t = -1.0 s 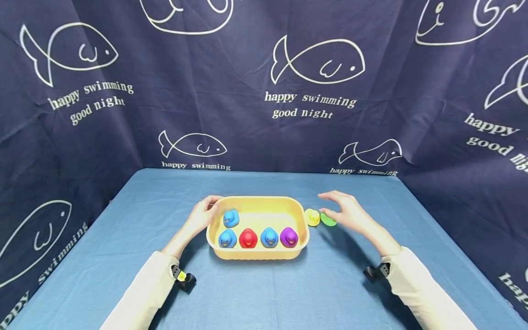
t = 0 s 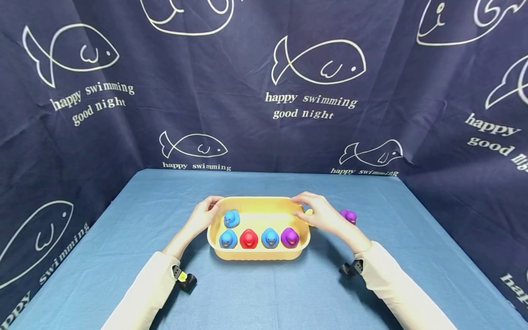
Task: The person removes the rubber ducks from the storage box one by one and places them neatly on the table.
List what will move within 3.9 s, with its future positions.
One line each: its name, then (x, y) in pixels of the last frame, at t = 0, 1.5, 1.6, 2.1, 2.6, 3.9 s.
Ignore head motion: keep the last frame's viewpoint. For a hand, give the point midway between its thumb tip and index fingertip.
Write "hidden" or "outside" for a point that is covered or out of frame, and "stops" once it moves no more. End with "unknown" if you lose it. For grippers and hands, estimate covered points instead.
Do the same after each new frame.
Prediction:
right hand: (297, 208) (259, 212) (257, 213) (246, 213) (238, 215) (231, 218)

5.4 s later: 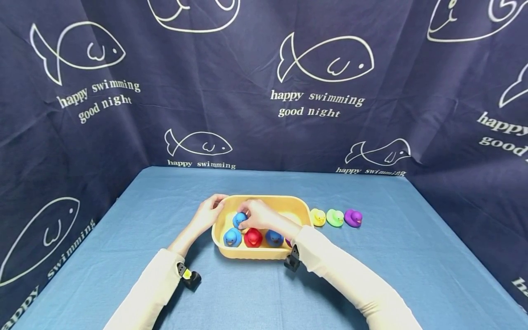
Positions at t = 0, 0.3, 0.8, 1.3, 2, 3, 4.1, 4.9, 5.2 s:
blue rubber duck: (240, 220) (240, 220) (239, 218) (244, 216) (254, 215) (268, 212) (288, 210) (304, 208) (309, 208)
right hand: (243, 221) (244, 223) (243, 220) (246, 217) (255, 218) (269, 213) (290, 209) (309, 207) (315, 207)

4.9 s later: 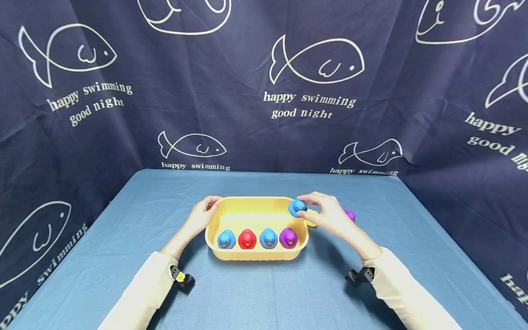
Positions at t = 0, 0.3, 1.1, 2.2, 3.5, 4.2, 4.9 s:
blue rubber duck: (297, 208) (302, 208) (316, 209) (337, 214) (354, 214) (361, 214) (365, 215)
right hand: (302, 207) (308, 207) (322, 207) (344, 212) (362, 212) (370, 211) (374, 213)

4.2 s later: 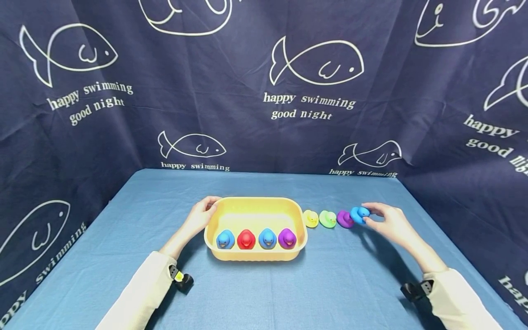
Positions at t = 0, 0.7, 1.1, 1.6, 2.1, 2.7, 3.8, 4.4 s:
right hand: (369, 212) (373, 214) (374, 215) (372, 217) (372, 219) (371, 217) (355, 213) (338, 216)

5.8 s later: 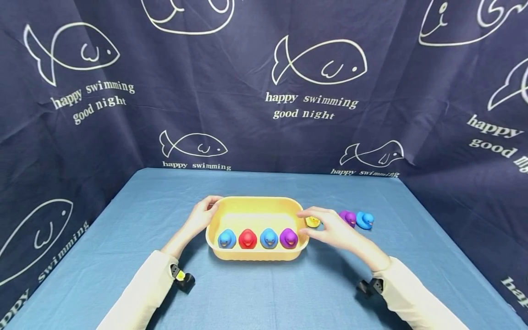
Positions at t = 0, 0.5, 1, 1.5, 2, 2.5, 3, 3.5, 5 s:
purple rubber duck: (289, 238) (289, 238) (289, 238) (289, 239) (289, 238) (285, 234) (287, 230) (291, 228) (318, 225)
right hand: (304, 225) (294, 228) (290, 236) (292, 242) (295, 241) (291, 237) (290, 232) (296, 231) (324, 226)

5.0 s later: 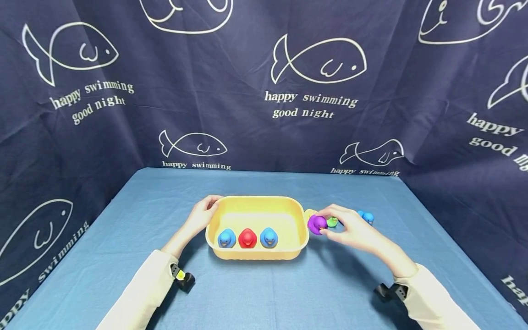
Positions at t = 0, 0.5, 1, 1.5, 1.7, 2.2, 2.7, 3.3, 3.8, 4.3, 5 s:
purple rubber duck: (318, 225) (318, 234) (318, 241) (316, 242) (317, 242) (316, 242) (315, 244) (315, 244) (315, 244) hidden hidden
right hand: (324, 226) (326, 234) (324, 240) (323, 242) (323, 243) (322, 243) (323, 228) (302, 224) (286, 229) (273, 235) (267, 239)

